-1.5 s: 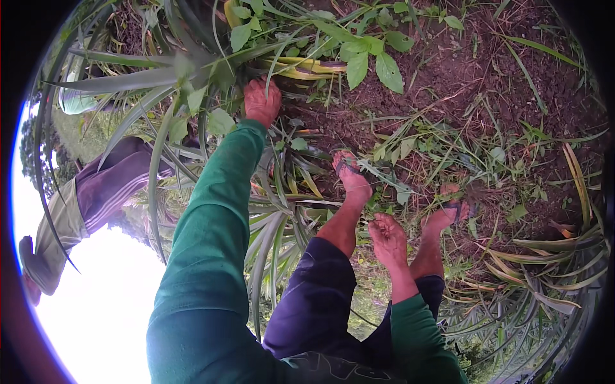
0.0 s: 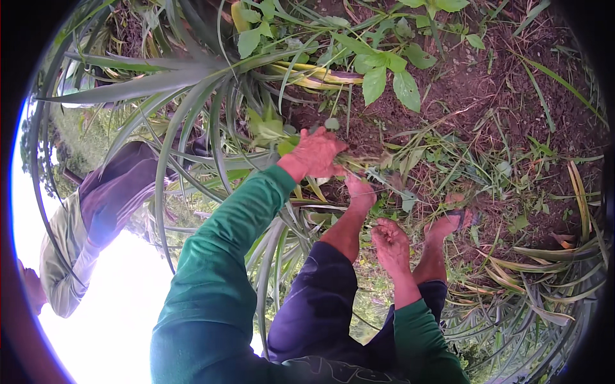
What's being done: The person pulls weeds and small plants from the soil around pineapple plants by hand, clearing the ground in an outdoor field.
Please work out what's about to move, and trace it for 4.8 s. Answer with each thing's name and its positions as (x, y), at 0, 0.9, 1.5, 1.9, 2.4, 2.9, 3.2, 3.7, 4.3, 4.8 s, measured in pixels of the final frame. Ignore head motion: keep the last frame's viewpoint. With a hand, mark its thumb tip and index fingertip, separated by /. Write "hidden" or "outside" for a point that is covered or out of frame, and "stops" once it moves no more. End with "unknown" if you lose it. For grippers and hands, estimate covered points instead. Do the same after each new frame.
tall light-green leafy weed: (272, 132) (299, 169) stops
weed with large pointed leaves: (386, 69) outside (471, 154) (425, 82) stops
small bright-green leafy weed: (432, 4) (432, 4) (432, 4) (424, 38) hidden hidden hidden hidden hidden hidden
clump of small round-leaved weeds: (256, 26) (256, 26) (256, 26) (256, 26) (256, 26) (256, 26) (256, 26) (291, 57) (268, 64) (282, 89)
left hand: (340, 164)/(341, 143) (394, 35)/(376, 9) (430, 167)/(420, 159) (438, 57)/(406, 40) (396, 8)/(382, 13) (353, 50)/(341, 56) (411, 108)/(405, 105) (290, 43)/(285, 47) (293, 31)/(272, 29) (302, 64)/(293, 63)

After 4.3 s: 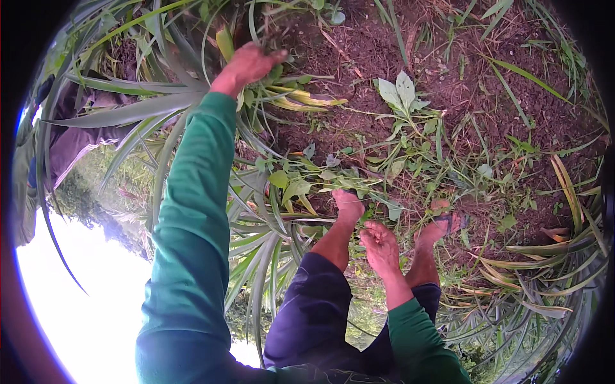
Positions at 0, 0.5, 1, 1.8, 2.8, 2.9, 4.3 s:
clump of small round-leaved weeds: (261, 86) (275, 109) hidden hidden hidden hidden hidden
left hand: (283, 55)/(265, 53) (293, 85)/(285, 84) (259, 63)/(255, 60) (367, 28)/(379, 13) (317, 26)/(310, 15) (318, 28)/(312, 21) (464, 357)/(486, 318)
right hand: (362, 234)/(365, 224) (365, 233)/(368, 223) (365, 232)/(368, 222) (367, 229)/(369, 221) (382, 216)/(391, 199) (391, 201)/(401, 181) (501, 166)/(502, 167)

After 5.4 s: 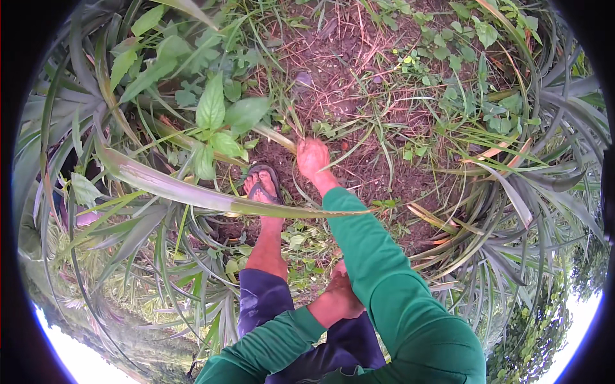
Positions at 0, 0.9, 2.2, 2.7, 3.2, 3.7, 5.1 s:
left hand: (374, 300)/(380, 281) (369, 315)/(374, 294) (371, 304)/(377, 282) (370, 305)/(374, 283) (376, 309)/(381, 286) (370, 309)/(375, 287) (293, 108)/(280, 80)
right hand: (300, 143)/(305, 148) (336, 126)/(340, 125) (354, 131)/(359, 131) (374, 125)/(381, 129) (349, 190)/(350, 183) (354, 141)/(353, 149) (376, 88)/(403, 55)

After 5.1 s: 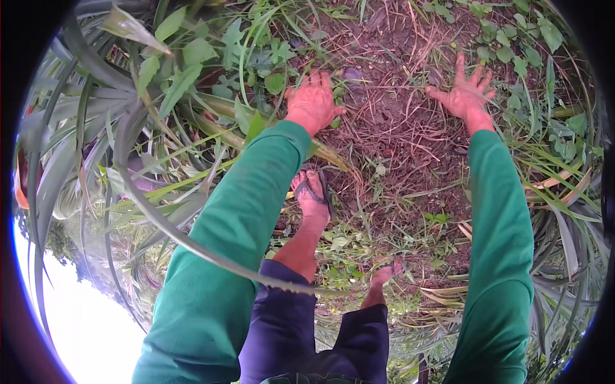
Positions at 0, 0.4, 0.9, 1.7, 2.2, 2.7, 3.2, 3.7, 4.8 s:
dark-green weed with lobed leaves: (255, 56) (255, 56) (255, 56) (255, 56) (255, 56) (255, 56) (255, 56) (255, 56) (247, 76)
left hand: (340, 107)/(325, 76) (313, 109)/(309, 109) (366, 155)/(367, 136) (372, 183)/(376, 171) (325, 130)/(321, 131) (286, 125)/(277, 124) (289, 149)/(286, 153) (277, 158)/(270, 154) (264, 84)/(245, 77)

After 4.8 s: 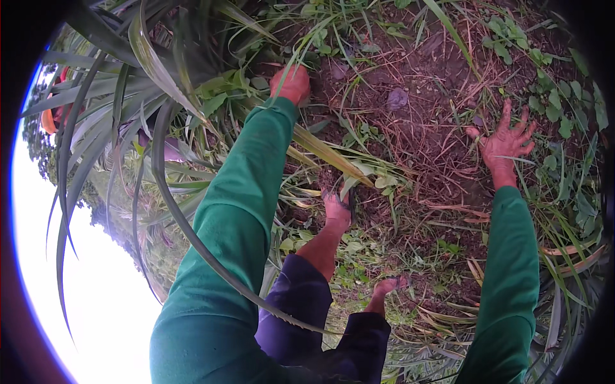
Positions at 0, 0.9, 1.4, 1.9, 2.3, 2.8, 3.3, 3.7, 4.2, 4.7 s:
dark-green weed with lobed leaves: (290, 75) (378, 119) stops
left hand: (307, 81)/(288, 70) (301, 52)/(286, 46) (324, 83)/(318, 87) (320, 65)/(321, 57) (283, 45)/(279, 30) (294, 78)/(294, 73) (249, 99)/(246, 93) (268, 128)/(257, 105) (257, 125)/(255, 120) (280, 151)/(269, 145)

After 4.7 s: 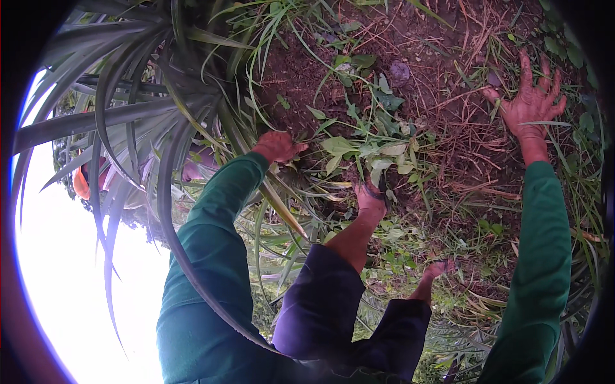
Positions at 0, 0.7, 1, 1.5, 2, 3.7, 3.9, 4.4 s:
tuft of long grass: (279, 14) (279, 14) (279, 14) (279, 14) (305, 5) (362, 116) stops
left hand: (298, 149)/(287, 145) (290, 133)/(291, 127) (259, 115)/(251, 103) (284, 114)/(288, 105) (343, 4)/outside (312, 39)/(304, 31) (340, 49)/(329, 46) outside

